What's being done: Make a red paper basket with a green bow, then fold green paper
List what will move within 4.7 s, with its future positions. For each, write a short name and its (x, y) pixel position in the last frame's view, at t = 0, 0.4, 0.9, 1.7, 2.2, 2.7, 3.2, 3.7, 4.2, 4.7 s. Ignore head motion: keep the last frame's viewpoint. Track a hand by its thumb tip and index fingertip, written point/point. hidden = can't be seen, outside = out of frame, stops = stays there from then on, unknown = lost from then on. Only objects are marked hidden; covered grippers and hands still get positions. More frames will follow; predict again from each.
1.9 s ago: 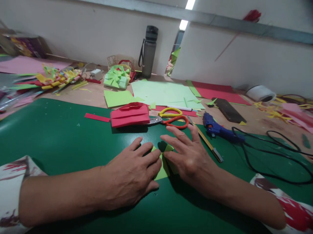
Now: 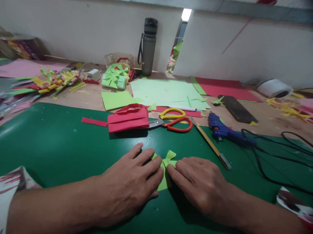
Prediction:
green paper bow: (165, 169) (165, 169) (165, 168) (167, 171) (165, 166) (164, 170) (168, 169) (171, 169) (170, 163) (170, 163)
left hand: (163, 192)/(164, 173) (161, 190)/(164, 171) (161, 190)/(163, 172) (177, 226)/(165, 172) (180, 189)/(173, 165) (165, 183)/(158, 183) (175, 216)/(155, 192) (180, 233)/(163, 192) (150, 150)/(152, 145) (154, 140)/(150, 145)
right hand: (177, 175)/(170, 178) (174, 176)/(169, 176) (173, 172)/(168, 175) (180, 185)/(166, 167) (184, 186)/(170, 177) (185, 186)/(170, 176) (191, 173)/(194, 186) (187, 168)/(184, 174) (190, 149)/(186, 151) (181, 144)/(176, 144)

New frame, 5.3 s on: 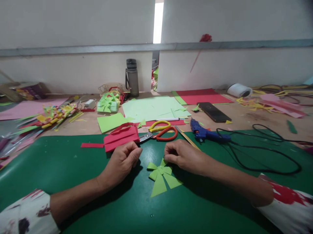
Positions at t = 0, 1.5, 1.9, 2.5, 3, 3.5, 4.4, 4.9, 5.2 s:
green paper bow: (161, 175) (161, 155) (161, 155) (162, 158) (165, 153) (165, 152) (151, 161) stops
left hand: (142, 148)/(136, 159) (150, 150)/(152, 137) (168, 152)/(164, 149) (164, 157)/(161, 156) (165, 158)/(164, 153) (163, 153)/(162, 150) (111, 140)/(109, 127) (122, 148)/(124, 133) (121, 145)/(124, 135)
right hand: (166, 157)/(168, 161) (164, 154)/(159, 140) (162, 154)/(159, 138) (165, 155)/(159, 140) (167, 151)/(161, 136) (167, 149)/(162, 133) (136, 143)/(131, 122) (138, 144)/(129, 132) (135, 141)/(129, 132)

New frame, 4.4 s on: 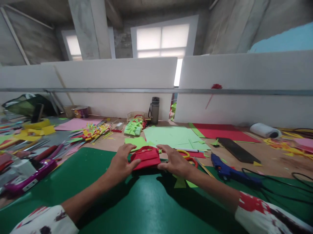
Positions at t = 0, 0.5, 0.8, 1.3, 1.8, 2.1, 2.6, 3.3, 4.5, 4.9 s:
red paper basket: (146, 158) (149, 159) (149, 159) (148, 157) (143, 159) (142, 158) (149, 151) (150, 161) (159, 181) (157, 180)
left hand: (139, 159)/(138, 148) (145, 170)/(149, 155) (145, 166)/(148, 157) (145, 164)/(149, 157) (135, 153)/(137, 149) (133, 149)/(132, 144) (139, 152)/(135, 148) (140, 162)/(142, 161) (147, 175)/(148, 182) (147, 178)/(149, 183)
right hand: (159, 167)/(155, 146) (159, 168)/(153, 155) (157, 166)/(153, 156) (151, 163)/(147, 154) (152, 166)/(149, 158) (151, 166)/(152, 159) (159, 156)/(156, 157) (163, 161)/(156, 164) (165, 172)/(163, 179) (165, 174)/(162, 180)

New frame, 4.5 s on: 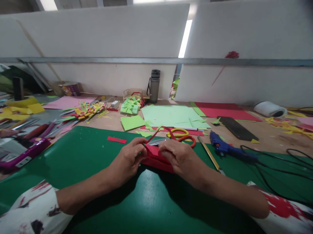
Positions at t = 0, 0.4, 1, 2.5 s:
red paper basket: (156, 159) (155, 158) (154, 157) (151, 153)
left hand: (144, 153)/(145, 159) (144, 155)/(146, 160) (146, 154)/(145, 158) (150, 144)/(164, 148)
right hand: (163, 150)/(161, 156) (163, 152)/(160, 157) (157, 163)/(158, 159) (173, 146)/(168, 142)

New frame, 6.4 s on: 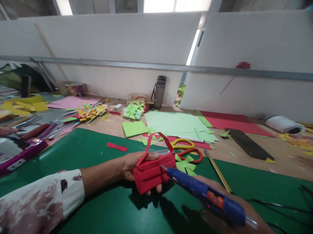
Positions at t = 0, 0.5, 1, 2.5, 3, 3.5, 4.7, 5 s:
green paper bow: (185, 166) (185, 166) (185, 166) (185, 166) (185, 166) (185, 166) (185, 169) (193, 177)
blue hot glue gun: hidden hidden hidden (203, 198) (225, 208) (242, 163) (249, 171) (249, 171)
left hand: (159, 153)/(171, 173) (158, 153)/(171, 174) (157, 152)/(171, 173) (157, 154)/(170, 175) (159, 155)/(171, 179) (161, 156)/(170, 181) (157, 152)/(167, 175) (158, 151)/(168, 174)

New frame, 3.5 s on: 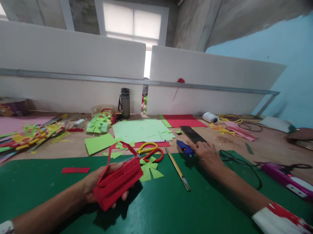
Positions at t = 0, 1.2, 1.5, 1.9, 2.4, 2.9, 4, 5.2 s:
green paper bow: (149, 168) (146, 167) (149, 172) (142, 189) (121, 185) stops
red paper basket: (119, 183) (115, 179) (114, 179) (117, 180) (113, 186) stops
left hand: (124, 163)/(133, 183) (119, 159)/(129, 179) (119, 158)/(129, 178) (120, 160)/(133, 169) (122, 166)/(136, 165) (122, 165)/(134, 168) (122, 164)/(130, 170) (122, 163)/(133, 166)
right hand: (202, 150)/(188, 141) (150, 161)/(152, 161) (151, 160)/(153, 159) (143, 173)/(142, 170) (132, 171)/(130, 166) (131, 171)/(130, 165) (129, 167)/(125, 164) (126, 169)/(120, 174)

